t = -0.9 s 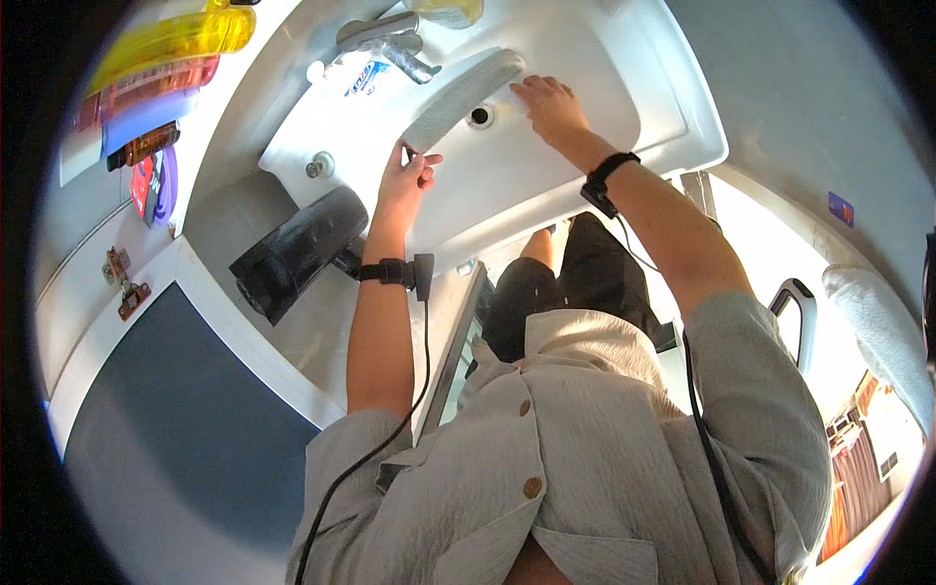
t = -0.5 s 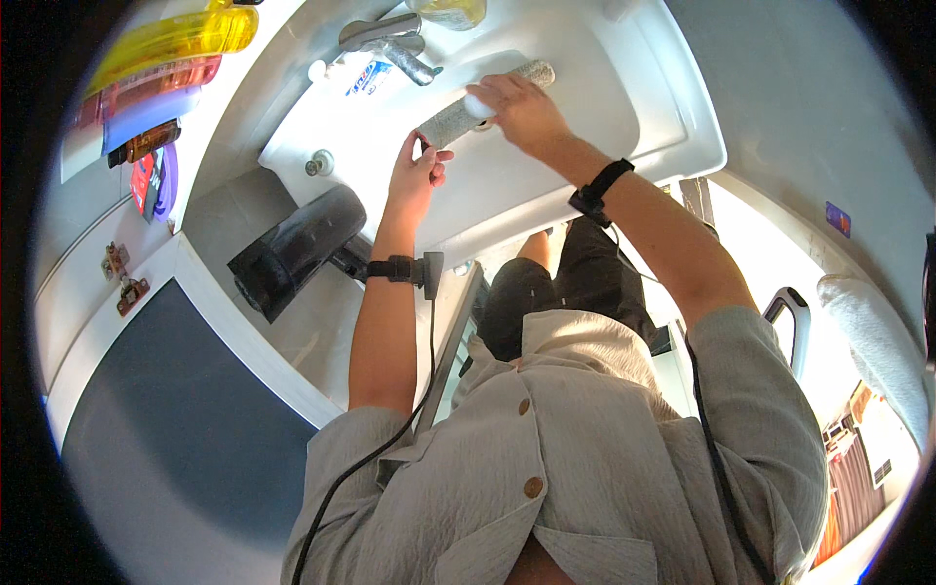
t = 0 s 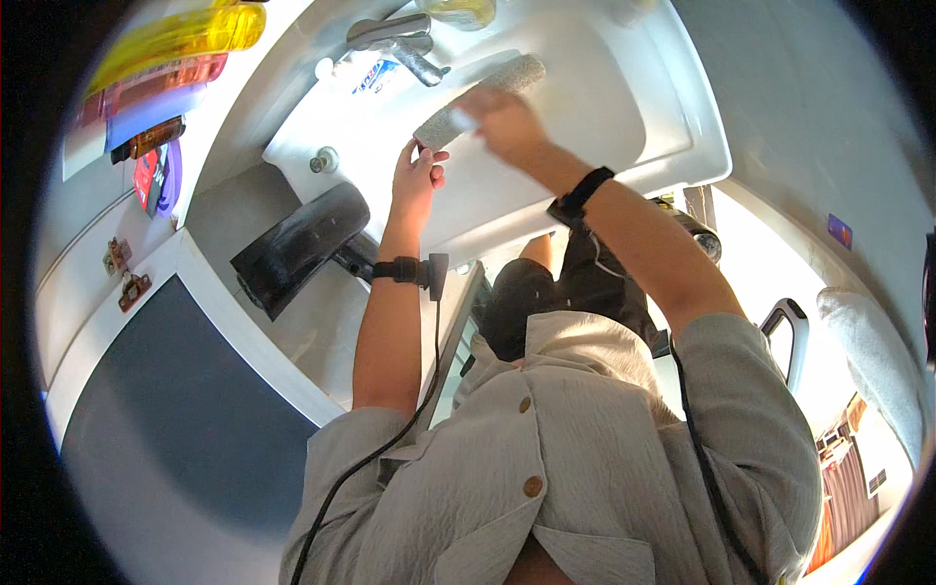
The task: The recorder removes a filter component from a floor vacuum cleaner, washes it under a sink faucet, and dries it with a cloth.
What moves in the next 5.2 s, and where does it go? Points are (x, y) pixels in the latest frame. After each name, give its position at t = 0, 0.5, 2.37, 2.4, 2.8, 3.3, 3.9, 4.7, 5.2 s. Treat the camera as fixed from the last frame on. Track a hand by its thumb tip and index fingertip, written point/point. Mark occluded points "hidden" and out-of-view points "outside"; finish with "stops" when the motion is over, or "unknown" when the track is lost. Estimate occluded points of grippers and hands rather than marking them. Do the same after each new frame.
grey cylindrical brush roller: (477, 99) (464, 112) (485, 126) (486, 126) (485, 129) (493, 125) (493, 139) (466, 136) (455, 136)
small white sponge: (464, 117) (509, 89) (491, 137) (492, 138) (489, 141) (463, 159) (475, 138) (497, 110) (446, 157)
left hand: (430, 152)/(435, 145) (426, 157)/(418, 140) (449, 160)/(433, 139) (449, 161)/(433, 140) (451, 163)/(435, 146) (450, 169)/(432, 144) (455, 185)/(437, 159) (419, 171)/(421, 171) (400, 179)/(417, 188)
right hand: (478, 125)/(457, 100) (515, 105)/(505, 75) (492, 157)/(488, 118) (492, 157)/(488, 118) (491, 161)/(486, 122) (473, 175)/(461, 136) (488, 154)/(466, 127) (511, 124)/(492, 96) (466, 163)/(441, 148)

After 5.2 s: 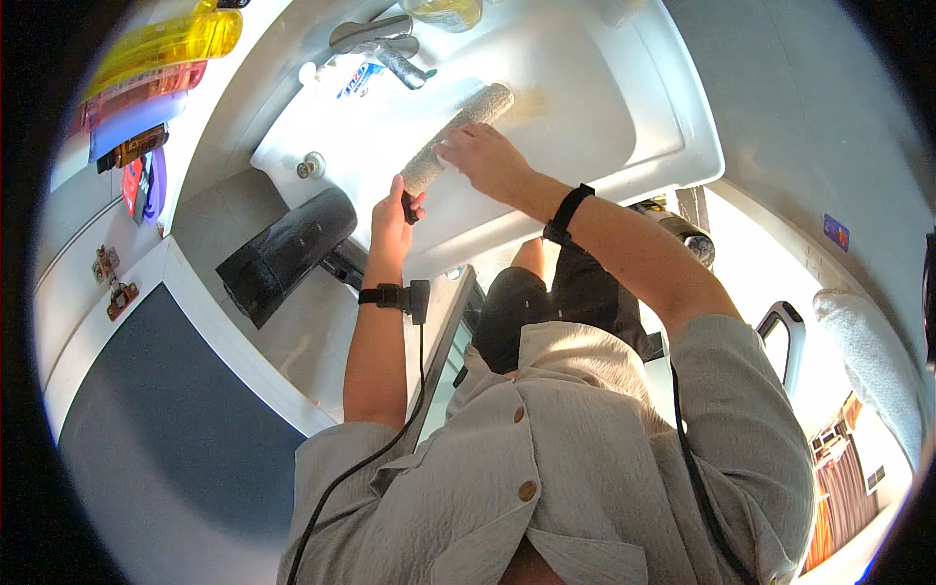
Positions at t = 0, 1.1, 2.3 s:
grey cylindrical brush roller: (455, 133) (446, 149) (429, 153)
small white sponge: (445, 154) (486, 76) (472, 74)
left hand: (397, 175)/(414, 185) (421, 190)/(403, 178) (407, 187)/(389, 183)
right hand: (465, 161)/(440, 145) (488, 95)/(486, 53) (468, 85)/(474, 51)

